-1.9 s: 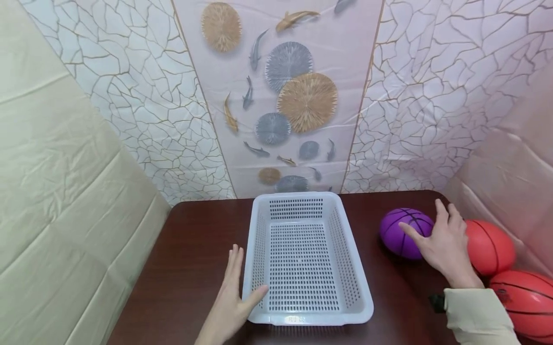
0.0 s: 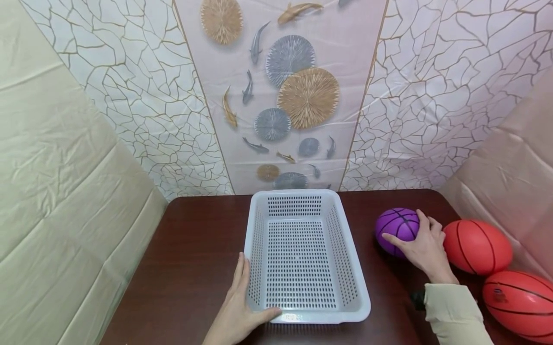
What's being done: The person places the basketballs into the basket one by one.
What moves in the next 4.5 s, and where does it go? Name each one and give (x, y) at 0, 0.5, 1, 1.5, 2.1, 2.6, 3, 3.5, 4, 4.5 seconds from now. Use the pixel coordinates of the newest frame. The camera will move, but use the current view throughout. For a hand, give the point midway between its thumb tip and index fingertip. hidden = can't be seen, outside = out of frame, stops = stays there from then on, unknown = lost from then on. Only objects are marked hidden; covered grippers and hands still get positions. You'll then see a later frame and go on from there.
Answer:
purple basketball: (400, 232) (404, 232) (410, 230) (406, 222) (386, 226) (365, 234) (353, 241) (344, 250) (336, 256) (330, 263)
right hand: (407, 221) (413, 222) (422, 220) (421, 215) (400, 221) (379, 230) (365, 237) (354, 246) (343, 253) (336, 260)

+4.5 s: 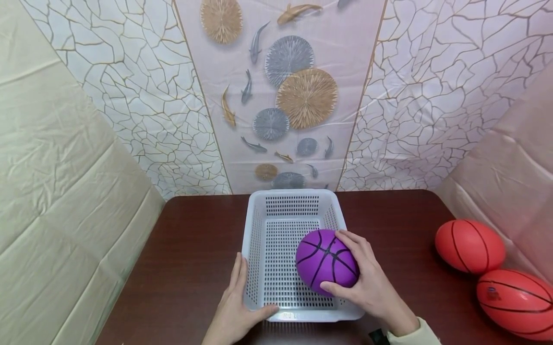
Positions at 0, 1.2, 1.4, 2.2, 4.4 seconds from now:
purple basketball: (327, 262) (315, 277) stops
right hand: (333, 258) (311, 272) (315, 270) (398, 232) unknown

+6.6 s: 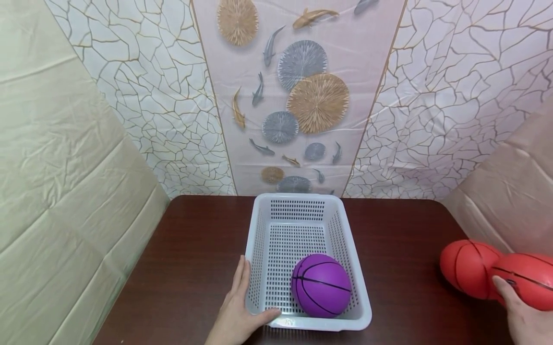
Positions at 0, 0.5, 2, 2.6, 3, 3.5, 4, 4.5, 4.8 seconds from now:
red basketball: (527, 282) (516, 270) (397, 234) (371, 231) (362, 231) (352, 228) (342, 228) (287, 231) (287, 231)
right hand: (540, 279) (522, 268) (409, 239) (384, 236) (373, 232) (362, 229) (354, 229) (382, 231) (433, 231)

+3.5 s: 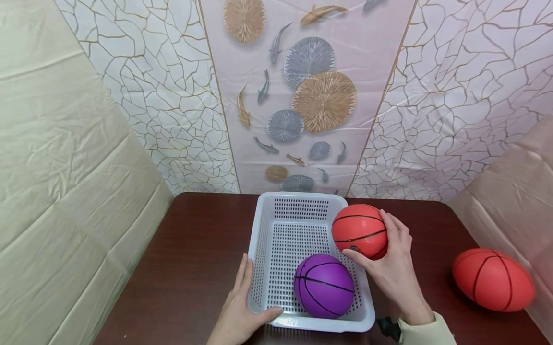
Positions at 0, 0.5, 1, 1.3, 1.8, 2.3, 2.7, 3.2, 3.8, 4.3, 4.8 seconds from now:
red basketball: (360, 231) (349, 232) (289, 242) stops
right hand: (367, 230) (358, 230) (387, 233) (440, 234) (496, 245) (502, 252) (498, 260) (498, 266) (498, 268) (496, 270) (501, 271)

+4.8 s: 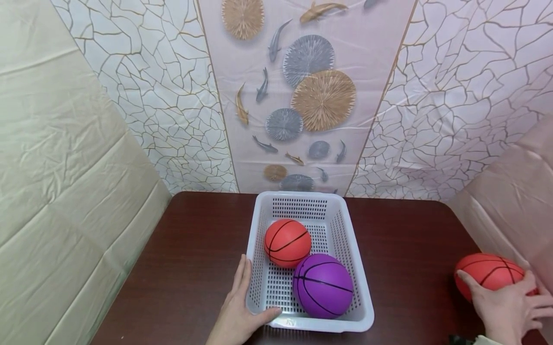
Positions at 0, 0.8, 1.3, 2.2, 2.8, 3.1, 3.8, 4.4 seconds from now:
red basketball: (494, 280) (485, 266) (471, 258) (447, 238) (422, 228) (415, 223) (377, 216) (326, 218)
right hand: (500, 271) (497, 259) (485, 250) (460, 232) (437, 220) (429, 216) (390, 209) (373, 217)

